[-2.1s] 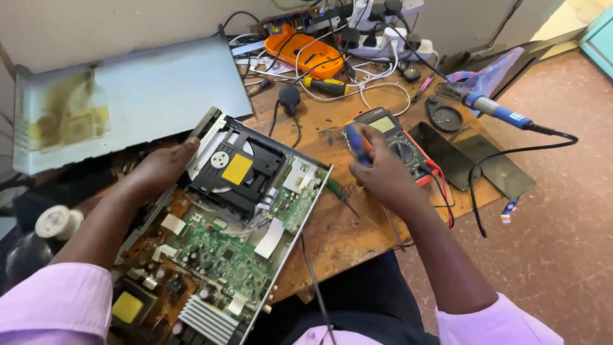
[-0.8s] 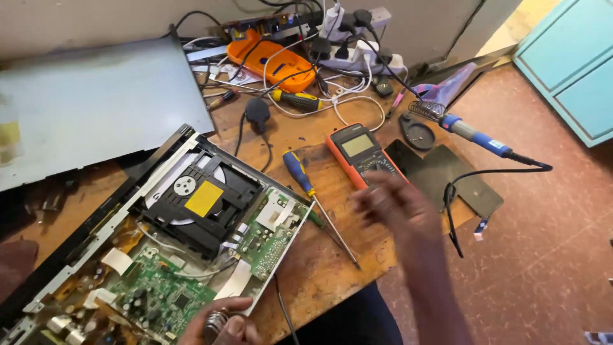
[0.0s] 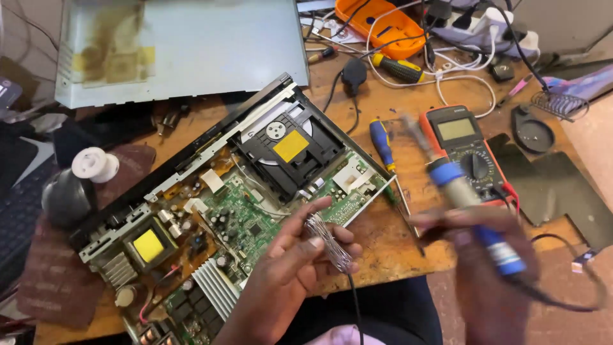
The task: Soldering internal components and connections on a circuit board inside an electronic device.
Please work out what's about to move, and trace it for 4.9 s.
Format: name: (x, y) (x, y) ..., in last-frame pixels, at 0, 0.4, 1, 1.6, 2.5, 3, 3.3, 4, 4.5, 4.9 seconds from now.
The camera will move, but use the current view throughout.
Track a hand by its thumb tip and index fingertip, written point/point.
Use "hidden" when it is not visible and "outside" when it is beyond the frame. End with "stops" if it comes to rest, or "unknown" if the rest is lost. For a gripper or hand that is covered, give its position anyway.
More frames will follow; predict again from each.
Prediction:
blue and grey soldering iron: (463, 197) (361, 194) (399, 216) (482, 200) (425, 145) (415, 144) (415, 142) (416, 142) (415, 143) (419, 146)
coil of solder wire: (329, 241) (324, 232) (361, 295) (351, 275) (338, 250) (340, 250) stops
left hand: (321, 241)/(330, 202) (340, 250)/(332, 195) (363, 280)/(363, 294) (329, 222)/(328, 231) (325, 218)/(328, 229) (330, 217)/(332, 226) stops
right hand: (453, 238)/(460, 219) (342, 236)/(354, 222) (376, 266)/(396, 252) (506, 210)/(487, 186) (442, 114)/(425, 124) (428, 112)/(415, 124) (429, 111)/(415, 123) (430, 112)/(416, 123) (429, 112)/(416, 123) (434, 118)/(419, 121)

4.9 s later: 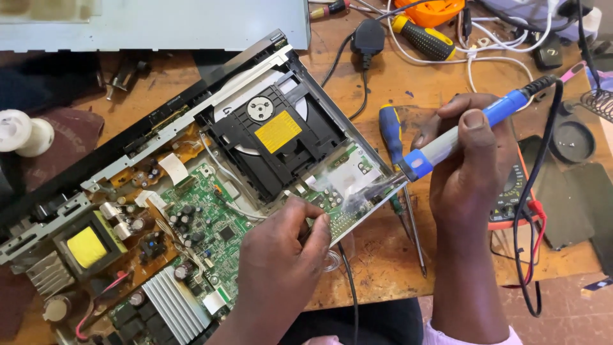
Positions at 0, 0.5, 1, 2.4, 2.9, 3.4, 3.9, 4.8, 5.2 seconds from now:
blue and grey soldering iron: (441, 149) (448, 150) (464, 111) (417, 177) (418, 176) (417, 175) (417, 174) (488, 143) (595, 70)
coil of solder wire: (330, 261) (326, 260) hidden (314, 300) (319, 300) (319, 299) (320, 301) (319, 300) (313, 296)
left hand: (322, 219)/(321, 228) (317, 221)/(323, 229) (270, 308)/(268, 284) (299, 252)/(299, 267) (304, 249)/(302, 264) (304, 250)/(303, 263) (305, 249)/(302, 262) (303, 251)/(306, 260) (303, 252)/(304, 255)
right hand: (469, 115)/(446, 115) (481, 121)/(459, 124) (495, 96)/(462, 101) (429, 171)/(429, 149) (430, 172)/(430, 149) (429, 170)/(430, 145) (427, 167)/(427, 136) (508, 141)/(506, 117) (611, 66)/outside

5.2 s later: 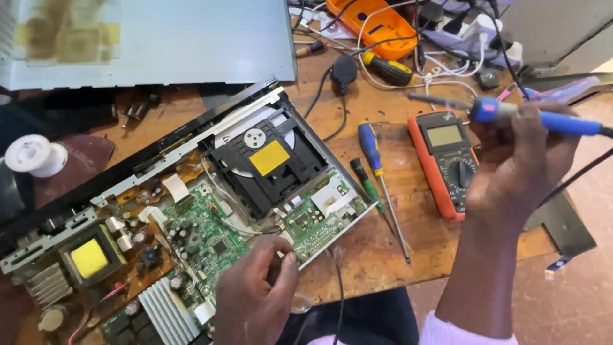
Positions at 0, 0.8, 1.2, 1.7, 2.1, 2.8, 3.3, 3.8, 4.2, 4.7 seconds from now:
blue and grey soldering iron: (510, 115) (410, 181) (406, 190) (404, 189) (405, 190) stops
left hand: (292, 263)/(293, 266) (307, 247)/(305, 253) (308, 243)/(306, 248) (310, 242)/(310, 245) (312, 241)/(311, 247) (313, 240)/(312, 245) (307, 242)/(308, 246) (311, 245)/(312, 241) stops
right hand: (519, 113)/(535, 117) (415, 172)/(420, 155) (412, 178)/(415, 159) (412, 177)/(415, 157) (412, 178)/(415, 156) (414, 180)/(417, 156) (416, 182)/(419, 157) (417, 182)/(419, 154) (412, 181)/(414, 154) (410, 185)/(414, 156)

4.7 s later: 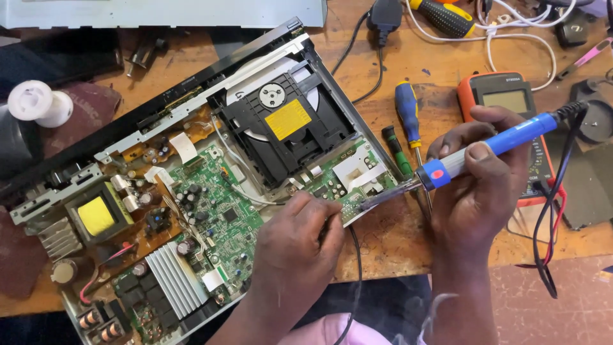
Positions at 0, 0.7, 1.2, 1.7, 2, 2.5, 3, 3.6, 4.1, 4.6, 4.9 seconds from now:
blue and grey soldering iron: (457, 162) (456, 158) (457, 157) outside (459, 155) (457, 157) (457, 157) (457, 155) (457, 156) (471, 149) (455, 153)
coil of solder wire: hidden hidden hidden hidden hidden hidden hidden hidden hidden (323, 282) (311, 305)
left hand: (340, 214)/(339, 211) (341, 213)/(339, 209) (339, 213)/(340, 208) (328, 211)/(332, 214) (333, 209)/(337, 217) (334, 208)/(337, 208) (338, 209)/(339, 204) (339, 207)/(340, 202) (344, 206)/(340, 202) (326, 214)/(332, 215) (329, 308)/(333, 298)
right hand: (469, 151)/(479, 114) (468, 147)/(477, 110) (469, 146)/(477, 109) outside (474, 140)/(477, 114) (469, 144)/(477, 121) (471, 143)/(477, 118) (471, 140)/(479, 116) (470, 144)/(480, 116) (486, 136)/(491, 112) (471, 140)/(474, 114)

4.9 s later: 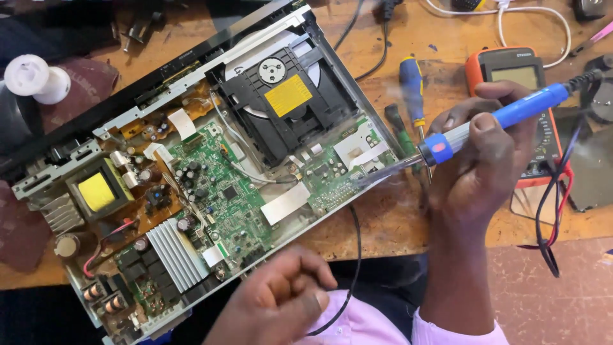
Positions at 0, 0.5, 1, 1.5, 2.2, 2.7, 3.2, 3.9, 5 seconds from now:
coil of solder wire: (308, 291) (287, 330) hidden hidden hidden hidden hidden hidden hidden
left hand: (327, 294)/(331, 285) (318, 270)/(323, 267) (332, 195)/(329, 201) (334, 192)/(328, 198) (336, 193)/(330, 198) (336, 193)/(329, 199) (338, 192)/(330, 198) (333, 196)/(331, 198) (324, 200)/(327, 202)
right hand: (477, 123)/(482, 95) (479, 124)/(483, 93) (474, 133)/(486, 102) (474, 132)/(486, 99) (472, 135)/(487, 106) (473, 134)/(486, 99) (474, 132)/(488, 106) (479, 129)/(490, 94) (483, 124)/(493, 96)

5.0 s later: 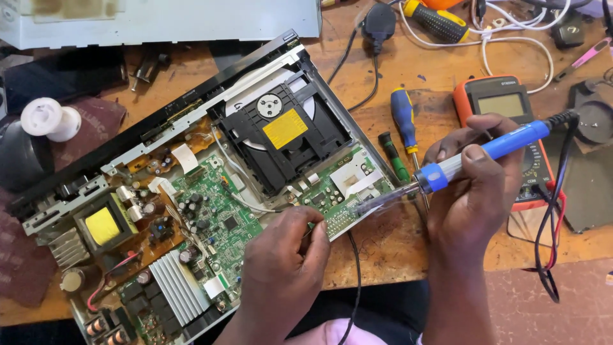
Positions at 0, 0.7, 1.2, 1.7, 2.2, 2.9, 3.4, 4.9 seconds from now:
blue and grey soldering iron: (454, 167) (441, 172) (441, 171) (450, 169) (438, 171) stops
left hand: (321, 226)/(324, 228) (330, 222)/(327, 224) (335, 222)/(330, 231) (331, 223)/(329, 225) (325, 225)/(328, 227) (333, 223)/(331, 227) (337, 223)/(333, 225) (322, 231)/(322, 237)
right hand: (467, 153)/(474, 126) (454, 160)/(463, 133) (450, 158)/(463, 138) (461, 157)/(471, 132) (448, 157)/(457, 131) (447, 161)/(462, 142) (450, 160)/(462, 137) (450, 158)/(462, 134)

